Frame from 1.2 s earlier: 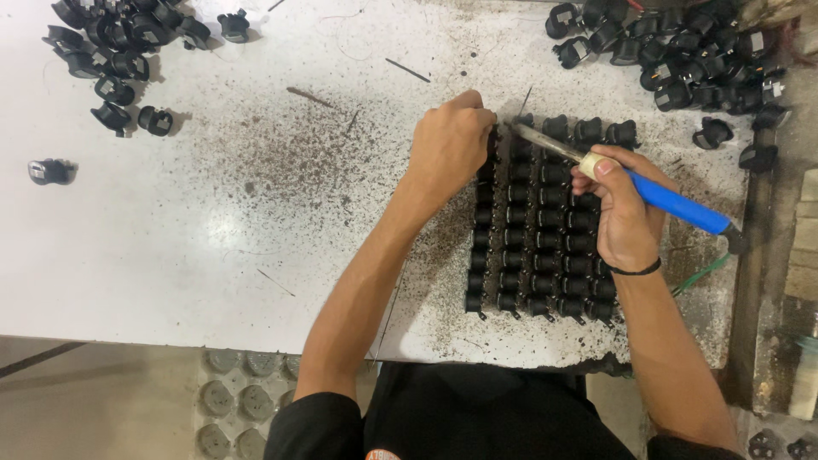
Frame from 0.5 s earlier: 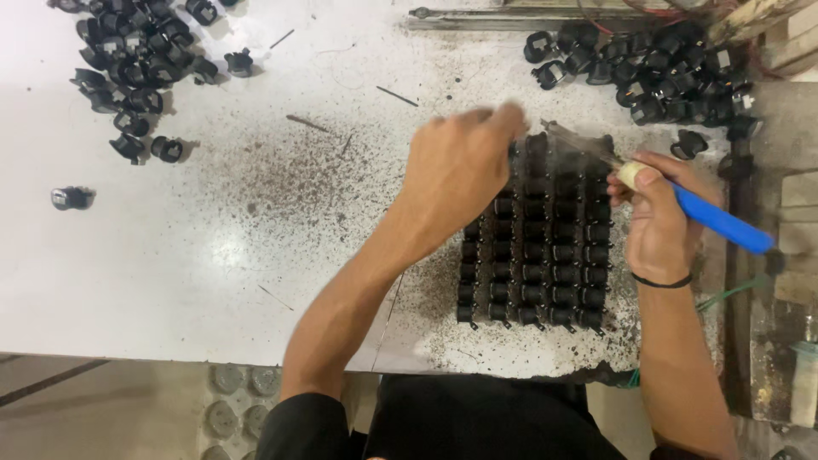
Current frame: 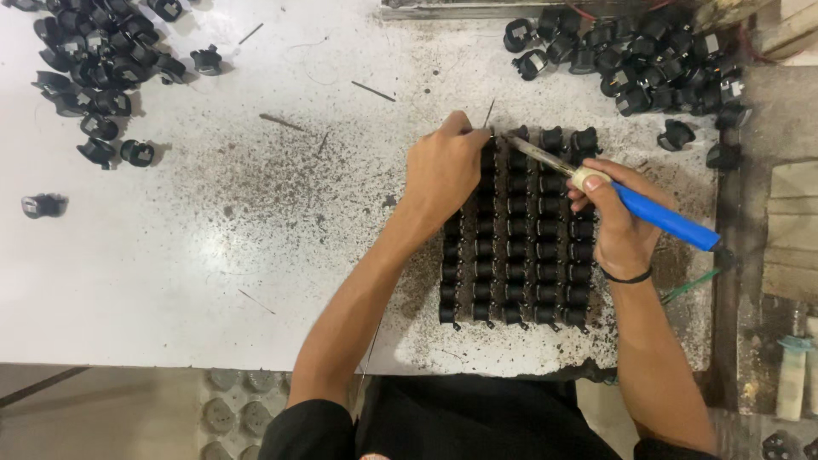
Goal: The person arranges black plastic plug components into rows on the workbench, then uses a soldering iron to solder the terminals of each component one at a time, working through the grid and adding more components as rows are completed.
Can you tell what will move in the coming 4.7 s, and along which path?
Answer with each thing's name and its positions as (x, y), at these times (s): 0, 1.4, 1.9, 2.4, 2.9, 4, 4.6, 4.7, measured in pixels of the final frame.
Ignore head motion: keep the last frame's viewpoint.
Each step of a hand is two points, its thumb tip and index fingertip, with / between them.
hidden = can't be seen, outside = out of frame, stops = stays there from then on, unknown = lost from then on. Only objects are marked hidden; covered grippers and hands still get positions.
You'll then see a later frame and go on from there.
blue-handled soldering iron: (611, 190) (611, 187) (622, 207) (616, 204) (617, 203) (661, 212) (612, 236) (616, 232)
left hand: (472, 147)/(486, 137) (483, 134)/(488, 134) (478, 149)/(481, 143) (488, 158)/(490, 157) (481, 161)/(489, 156) (481, 158)/(484, 142) (479, 184)/(488, 178) (484, 180)/(484, 182)
right hand: (594, 178)/(590, 160) (595, 177)/(587, 161) (611, 195)/(604, 178) (600, 193)/(591, 179) (601, 190)/(592, 178) (635, 197)/(623, 184) (596, 221)/(589, 204) (600, 218)/(590, 203)

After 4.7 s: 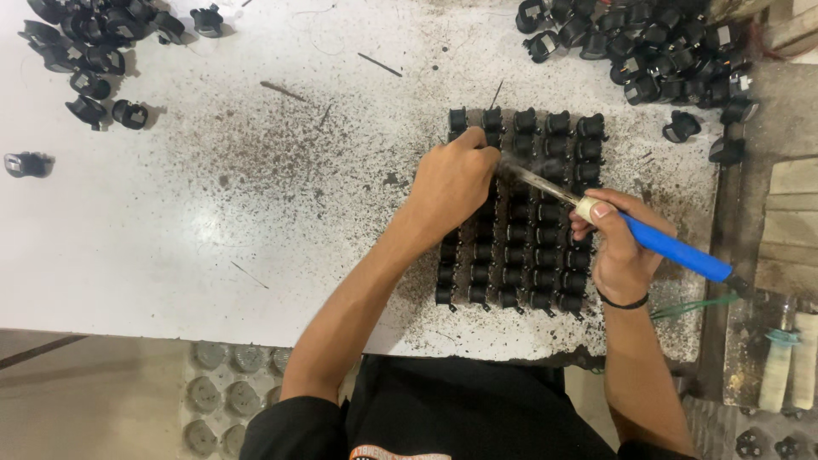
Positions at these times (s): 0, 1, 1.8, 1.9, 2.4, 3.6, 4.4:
blue-handled soldering iron: (616, 221) (622, 222) (620, 246) (618, 245) (614, 246) (624, 241) (611, 278)
left hand: (487, 163)/(487, 165) (481, 168)/(489, 165) (478, 188)/(490, 177) (479, 190)/(491, 181) (480, 191)/(488, 184) (486, 186)/(489, 182) (474, 214)/(489, 201)
right hand: (601, 206)/(591, 191) (600, 207)/(594, 190) (607, 232)/(598, 215) (602, 231)/(594, 214) (600, 229)/(591, 212) (608, 231)/(597, 215) (597, 265)/(590, 244)

